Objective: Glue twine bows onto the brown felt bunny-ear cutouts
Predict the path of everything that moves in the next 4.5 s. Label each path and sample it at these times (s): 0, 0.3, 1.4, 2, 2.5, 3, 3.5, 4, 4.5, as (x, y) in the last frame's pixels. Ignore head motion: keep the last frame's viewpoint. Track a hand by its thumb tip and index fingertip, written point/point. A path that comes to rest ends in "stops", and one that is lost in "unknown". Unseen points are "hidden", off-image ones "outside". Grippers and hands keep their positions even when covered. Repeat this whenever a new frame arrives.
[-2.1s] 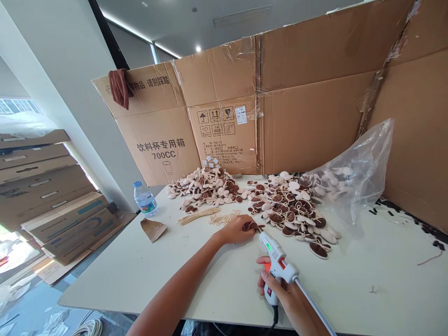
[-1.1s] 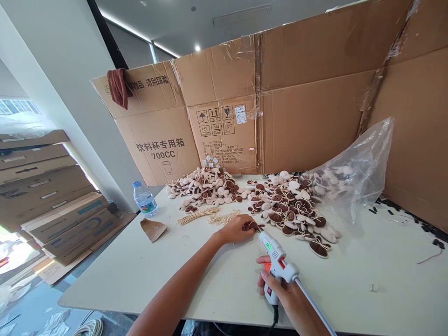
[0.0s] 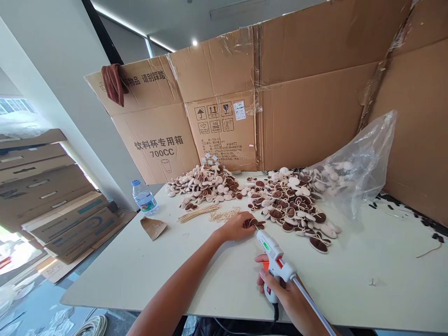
white hot glue gun: (275, 259) (275, 258) (281, 255) stops
left hand: (253, 228)/(256, 228) (253, 228)/(256, 228) (253, 228)/(256, 227) (258, 222)/(257, 219) stops
right hand: (263, 265)/(256, 254) (263, 265)/(256, 253) (267, 260)/(260, 249) (270, 255)/(263, 252) (268, 258)/(262, 257) (267, 258)/(263, 259) (269, 257)/(263, 263) stops

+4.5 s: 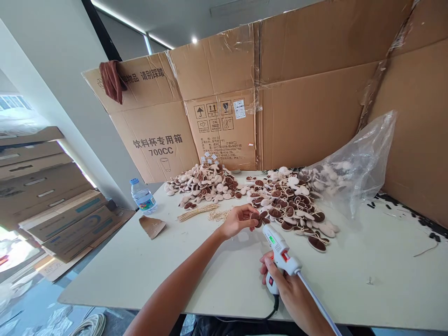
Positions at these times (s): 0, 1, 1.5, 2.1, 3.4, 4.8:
brown felt bunny cutout: (259, 218) (259, 219) (260, 219) (259, 219) (251, 213) (250, 230)
left hand: (260, 224)/(259, 217) (260, 223)/(259, 217) (259, 223)/(258, 217) (259, 222)/(258, 217) (254, 214)/(252, 208) (234, 215)/(236, 213)

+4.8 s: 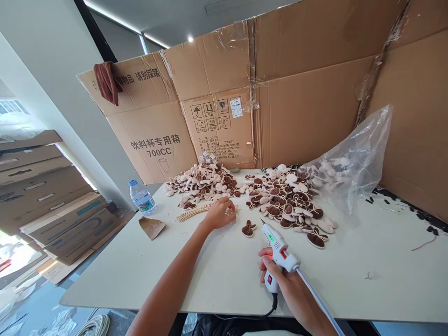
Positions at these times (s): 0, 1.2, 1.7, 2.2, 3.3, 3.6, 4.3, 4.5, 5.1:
small twine bow: hidden (240, 210) (239, 204) (239, 203) (250, 219) (250, 222) (251, 225) stops
left hand: (233, 214)/(234, 211) (242, 211)/(242, 210) (242, 205)/(241, 205) (242, 203)/(241, 204) (252, 216)/(253, 219) (253, 219)/(253, 222) (254, 222)/(254, 225) stops

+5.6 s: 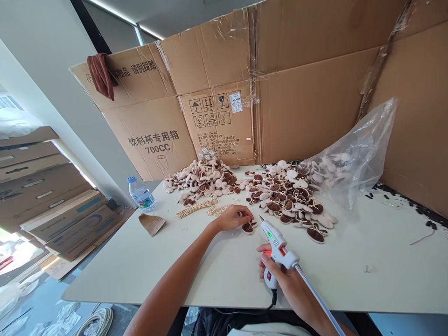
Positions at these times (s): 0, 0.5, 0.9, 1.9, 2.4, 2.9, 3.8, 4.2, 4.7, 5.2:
left hand: (252, 218)/(254, 221) (251, 220)/(253, 219) (251, 222)/(253, 221) (251, 216)/(251, 220) (251, 222)/(252, 220) (251, 236)/(253, 225) (253, 231)/(249, 216) stops

